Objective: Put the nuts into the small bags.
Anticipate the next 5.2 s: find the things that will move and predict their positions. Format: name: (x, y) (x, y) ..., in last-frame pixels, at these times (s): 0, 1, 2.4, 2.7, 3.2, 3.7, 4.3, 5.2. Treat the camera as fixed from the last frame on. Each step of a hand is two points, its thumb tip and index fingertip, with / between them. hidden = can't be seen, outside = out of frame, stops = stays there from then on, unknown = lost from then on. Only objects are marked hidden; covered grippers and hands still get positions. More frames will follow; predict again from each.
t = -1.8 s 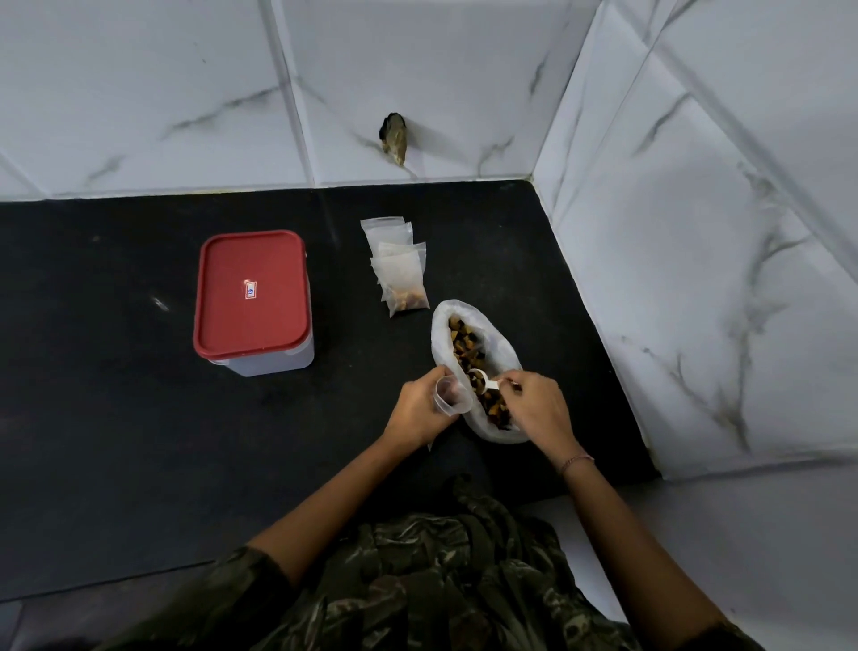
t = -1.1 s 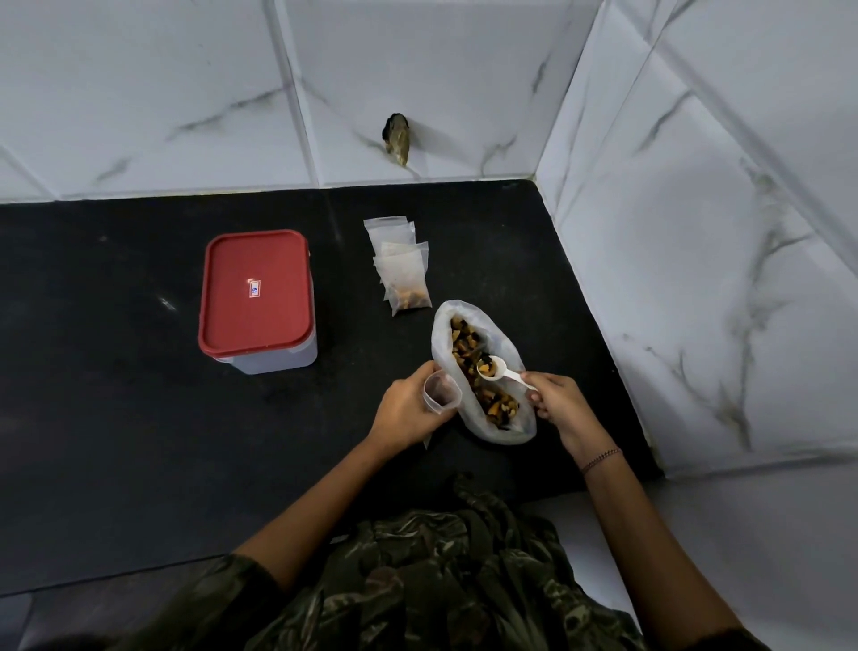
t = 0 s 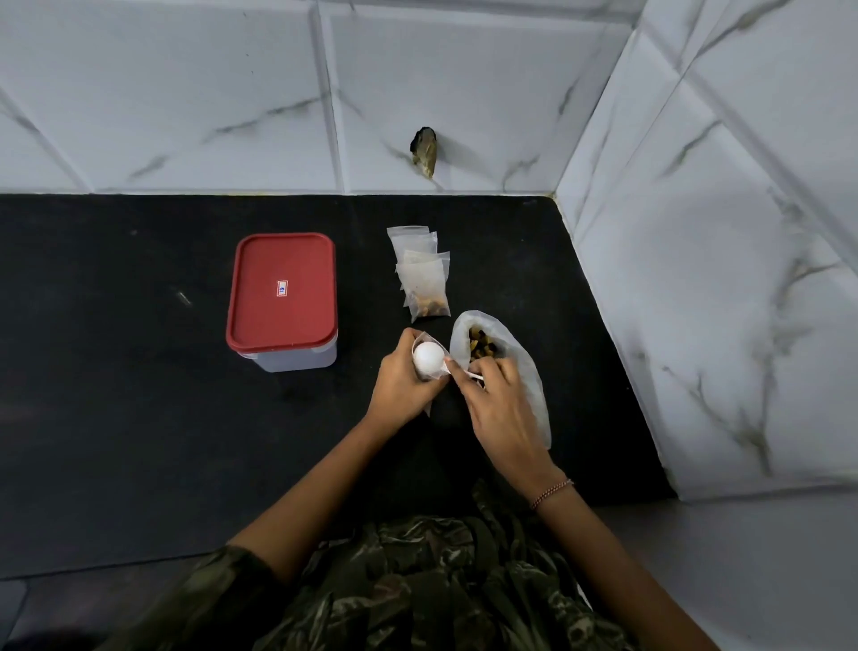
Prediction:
white plastic measuring spoon: (441, 364) (444, 364) (456, 370) (435, 390) stops
small clear zip bag: (429, 365) (428, 357) (411, 368) (407, 375) (401, 366) (404, 356) (428, 322) (411, 301)
left hand: (453, 371)/(434, 348) (447, 375)/(434, 345) (427, 385)/(410, 346) (424, 390)/(408, 350) (427, 377)/(401, 341) (429, 369)/(399, 331) (413, 305)/(410, 312) (382, 269)/(397, 279)
right hand: (466, 394)/(454, 360) (474, 381)/(461, 350) (459, 390)/(459, 384) (446, 404)/(442, 409) (440, 367)/(436, 350) (423, 360)/(424, 355) (444, 304)/(453, 286) (440, 268)/(419, 290)

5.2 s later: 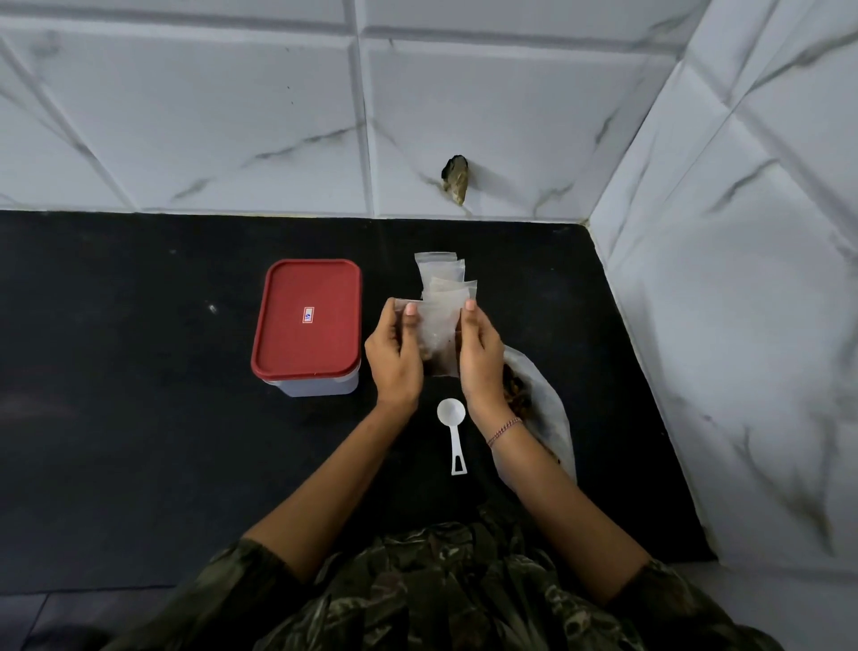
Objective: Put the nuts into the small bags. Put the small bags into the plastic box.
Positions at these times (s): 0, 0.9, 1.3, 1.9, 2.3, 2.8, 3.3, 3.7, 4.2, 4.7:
small clear zip bag: (436, 336) (450, 326) (456, 331) (451, 315) (449, 312) (455, 330) stops
large zip bag of nuts: (528, 407) (528, 407) (528, 407) (528, 407) (528, 407) (516, 420) (524, 422) (527, 419) stops
left hand: (408, 303)/(422, 315) (437, 322)/(435, 324) (429, 329)/(429, 324) (452, 349)/(448, 330) (446, 343)/(445, 309) (477, 382)/(473, 371) (500, 443)/(487, 433) (506, 443)/(511, 449) (540, 463)/(514, 435) (527, 446)/(513, 429)
right hand: (467, 303)/(444, 324) (467, 310)/(466, 304) (472, 312)/(471, 307) (465, 324)/(464, 296) (456, 339)/(451, 312) (517, 352)/(518, 329) (568, 425)/(565, 447) (584, 443)/(567, 450) (577, 442)/(569, 440) (570, 448)/(561, 459)

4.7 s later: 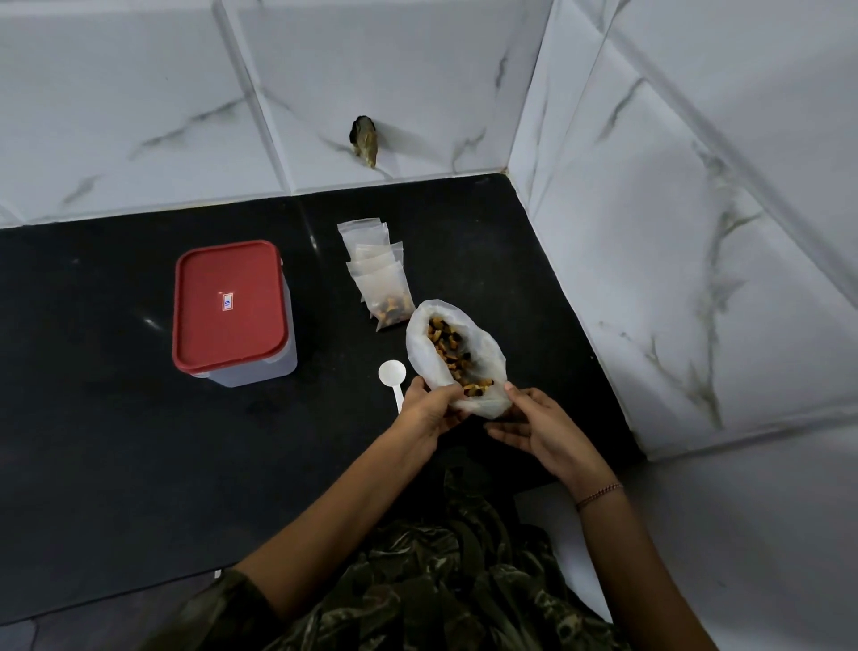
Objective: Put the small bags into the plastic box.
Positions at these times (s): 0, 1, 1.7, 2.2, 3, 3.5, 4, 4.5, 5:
large zip bag of nuts: (459, 358) (461, 363) (467, 370) (472, 380) (468, 375) (463, 369) (463, 367) (458, 368) (461, 362)
left hand: (464, 390)/(452, 377) (467, 403)/(465, 398) (418, 358)/(435, 366) (444, 356)/(435, 354) (433, 314)/(442, 323) (439, 313)/(431, 306) (431, 294)/(434, 296) (431, 299)/(429, 294) (413, 343)/(416, 360)
right hand: (501, 383)/(496, 395) (487, 385)/(487, 386) (497, 375)/(505, 386) (483, 349)/(481, 358) (462, 303)/(453, 321) (448, 311)/(444, 306) (441, 288)/(438, 313) (437, 305)/(443, 306) (518, 327)/(515, 339)

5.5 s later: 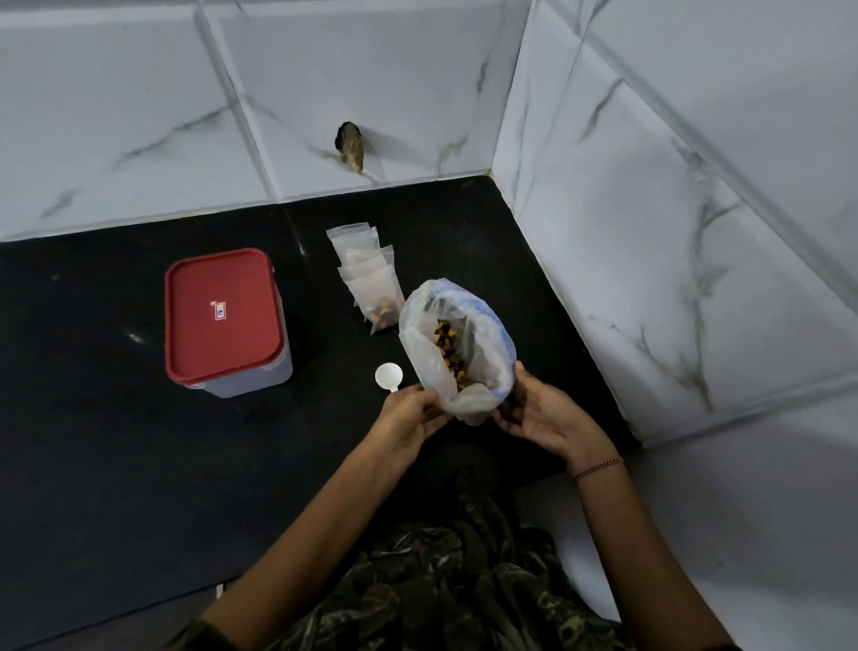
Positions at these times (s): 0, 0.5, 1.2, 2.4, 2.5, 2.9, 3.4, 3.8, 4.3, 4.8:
left hand: (443, 403)/(451, 390) (450, 374)/(444, 373) (408, 339)/(424, 346) (414, 304)/(419, 317) (422, 301)/(420, 312) (426, 306)/(416, 305) (427, 277)/(433, 295) (436, 283)/(432, 285) (435, 276)/(421, 274) (415, 340)/(445, 362)
right hand: (509, 364)/(491, 375) (484, 369)/(486, 363) (508, 325)/(485, 343) (442, 296)/(438, 317) (439, 299)/(438, 317) (441, 309)/(446, 299) (455, 262)/(441, 280) (448, 278)/(439, 286) (448, 275)/(446, 263) (496, 357)/(479, 397)

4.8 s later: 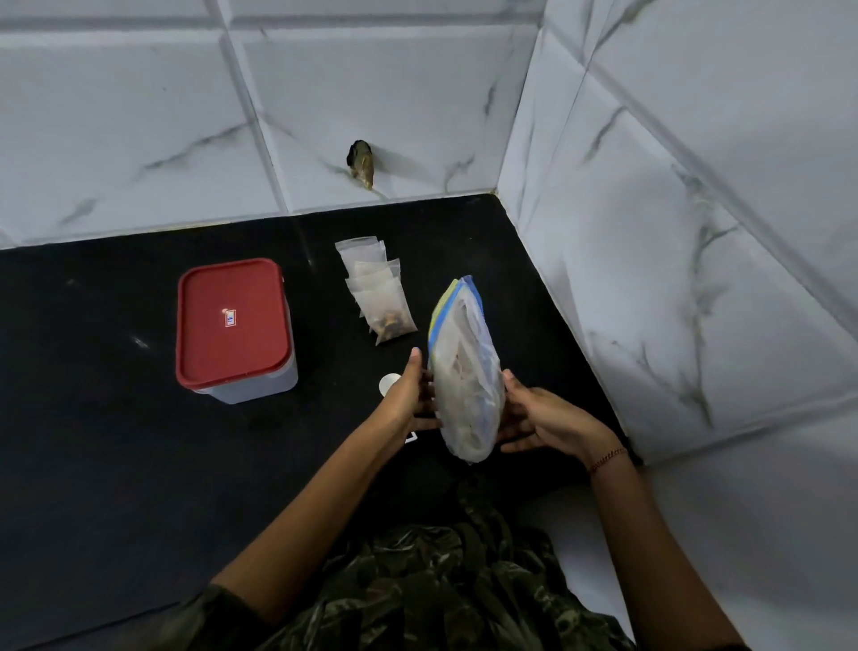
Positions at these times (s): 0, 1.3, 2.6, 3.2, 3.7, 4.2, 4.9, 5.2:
large zip bag of nuts: (465, 370) (472, 362) (477, 353) (488, 371) (484, 348) (485, 365) (513, 362) (519, 353)
left hand: (420, 351)/(449, 373) (458, 413)/(452, 413) (515, 356)/(505, 353) (541, 310)/(518, 302) (582, 382)/(572, 358) (415, 313)/(421, 299) (435, 329)/(446, 320) (444, 300)/(458, 299)
right hand: (500, 370)/(481, 409) (493, 386)/(480, 398) (472, 423)/(491, 411) (503, 442)/(507, 441) (526, 263)/(523, 273) (418, 277)/(428, 260) (476, 230)/(468, 224) (465, 236)/(456, 219)

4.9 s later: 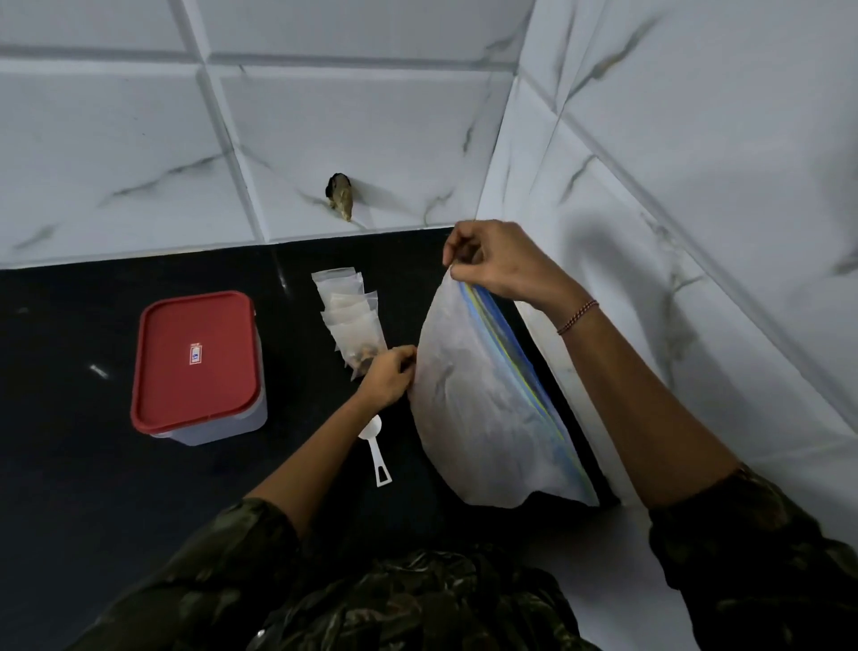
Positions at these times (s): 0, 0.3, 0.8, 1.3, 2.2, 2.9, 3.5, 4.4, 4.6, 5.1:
large zip bag of nuts: (491, 403) (496, 395) (484, 394) (463, 351) (456, 374) (455, 389) (453, 407) (448, 411) (448, 409) (446, 401)
left hand: (412, 365)/(423, 356) (421, 337)/(435, 336) (443, 278)/(428, 312) (392, 275)/(381, 307) (432, 351)/(420, 316) (446, 361)/(433, 349) (437, 389)/(440, 379) (434, 391)/(427, 381) (441, 397)/(424, 389) (439, 390)/(431, 382)
right hand: (453, 272)/(444, 267) (441, 279)/(433, 262) (510, 421)/(507, 341) (555, 302)/(566, 272) (460, 333)/(455, 334) (471, 375)/(468, 364) (466, 420)/(463, 392) (461, 418)/(464, 409) (457, 399)/(466, 406) (450, 382)/(449, 379)

